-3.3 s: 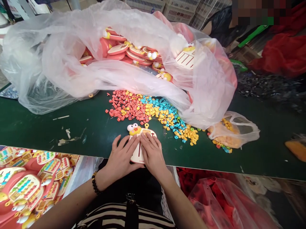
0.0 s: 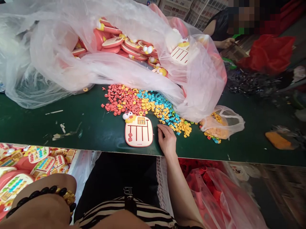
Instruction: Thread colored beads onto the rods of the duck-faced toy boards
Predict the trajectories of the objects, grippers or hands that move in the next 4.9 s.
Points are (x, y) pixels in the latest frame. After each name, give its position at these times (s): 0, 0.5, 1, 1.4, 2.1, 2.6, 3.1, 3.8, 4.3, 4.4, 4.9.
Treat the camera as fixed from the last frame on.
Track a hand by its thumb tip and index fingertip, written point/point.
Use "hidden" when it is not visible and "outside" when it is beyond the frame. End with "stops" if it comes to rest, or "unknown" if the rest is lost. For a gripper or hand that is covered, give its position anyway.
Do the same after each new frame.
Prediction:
red bead: hidden hidden hidden (150, 114) (157, 110) (147, 116) (145, 118) (133, 122) (132, 130) hidden hidden
right hand: (160, 128)/(155, 125) (157, 123)/(152, 120) (149, 114)/(146, 112) (150, 116)/(148, 117) (159, 112)/(154, 110) (150, 117)/(146, 116) (147, 120)/(142, 118) (136, 133)/(133, 119) (134, 129)/(127, 130) (135, 132)/(126, 131) (151, 113)/(147, 110)

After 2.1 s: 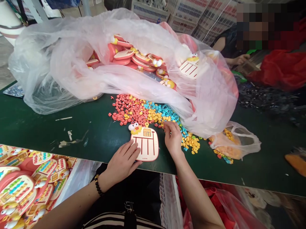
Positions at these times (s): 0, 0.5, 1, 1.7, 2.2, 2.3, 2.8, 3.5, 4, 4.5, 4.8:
red bead: (164, 123) (153, 129) (150, 130) (139, 135) (137, 143) hidden hidden hidden hidden hidden hidden
left hand: (140, 159)/(140, 150) (140, 159)/(140, 150) (142, 160)/(140, 150) (139, 159)/(137, 146) (140, 159)/(137, 148) (139, 159)/(137, 147) (148, 161)/(146, 144) (148, 161)/(144, 151) (147, 161)/(144, 151) (146, 161)/(144, 153) (143, 161)/(141, 144)
right hand: (166, 126)/(160, 123) (156, 131)/(152, 128) (152, 132)/(148, 130) (141, 147)/(139, 131) (139, 142)/(132, 142) (140, 145)/(131, 144) (157, 125)/(153, 122) (157, 133)/(151, 130) (155, 134)/(150, 131) (155, 140)/(149, 138) (140, 140)/(134, 139)

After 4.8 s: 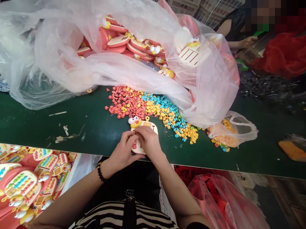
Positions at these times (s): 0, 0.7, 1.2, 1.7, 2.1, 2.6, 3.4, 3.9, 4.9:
yellow bead: hidden hidden hidden hidden hidden hidden hidden (166, 128) (151, 130)
left hand: (142, 153)/(139, 137) (146, 157)/(146, 140) (147, 159)/(145, 141) (144, 156)/(141, 133) (145, 159)/(145, 138) (144, 159)/(145, 139) (140, 156)/(142, 142) (146, 161)/(144, 142) (146, 161)/(141, 137)
right hand: (139, 132)/(133, 132) (157, 118)/(153, 116) (152, 131)/(147, 127) (143, 148)/(134, 141) (158, 125)/(153, 123) (149, 130)/(147, 123) (138, 145)/(139, 131) (166, 131)/(164, 126) (152, 131)/(148, 127)

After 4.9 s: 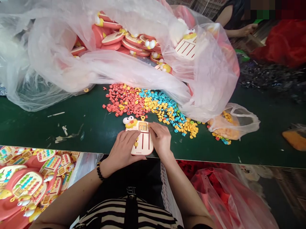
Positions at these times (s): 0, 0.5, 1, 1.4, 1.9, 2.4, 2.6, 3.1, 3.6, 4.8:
yellow bead: (149, 125) (149, 125) (140, 130) (139, 133) (138, 138) (137, 142) (137, 142) (137, 142) hidden hidden
left hand: (146, 157)/(140, 133) (145, 157)/(140, 133) (146, 157)/(140, 129) (145, 156)/(143, 133) (145, 155)/(143, 133) (145, 157)/(140, 128) (145, 157)/(141, 129) (146, 157)/(142, 134) (147, 155)/(142, 134) (147, 152)/(145, 139)
right hand: (150, 127)/(146, 124) (150, 124)/(148, 123) (141, 134)/(137, 133) (160, 121)/(156, 119) (150, 126)/(146, 125) (150, 131)/(147, 129) (153, 128)/(150, 129) (153, 134)/(149, 127) (152, 130)/(151, 124) (150, 122)/(148, 120)

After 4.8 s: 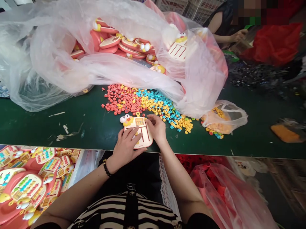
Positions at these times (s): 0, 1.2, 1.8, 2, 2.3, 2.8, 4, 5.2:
yellow bead: hidden hidden hidden hidden (160, 122) (145, 118) (147, 120) hidden
right hand: (148, 119)/(146, 117) (185, 122)/(183, 120) (198, 119)/(196, 117) (200, 121)/(198, 117) (162, 120)/(159, 119) (146, 123)/(142, 119) (148, 122)/(144, 118) (147, 120)/(146, 124)

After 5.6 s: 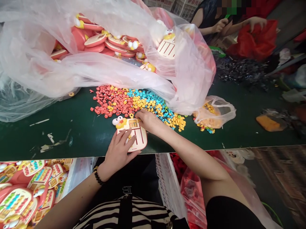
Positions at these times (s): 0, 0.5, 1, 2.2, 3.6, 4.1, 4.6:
right hand: (138, 119)/(136, 120) (136, 122)/(136, 124) (151, 125)/(150, 125) (181, 114)/(179, 113) (178, 106)/(178, 106) unknown

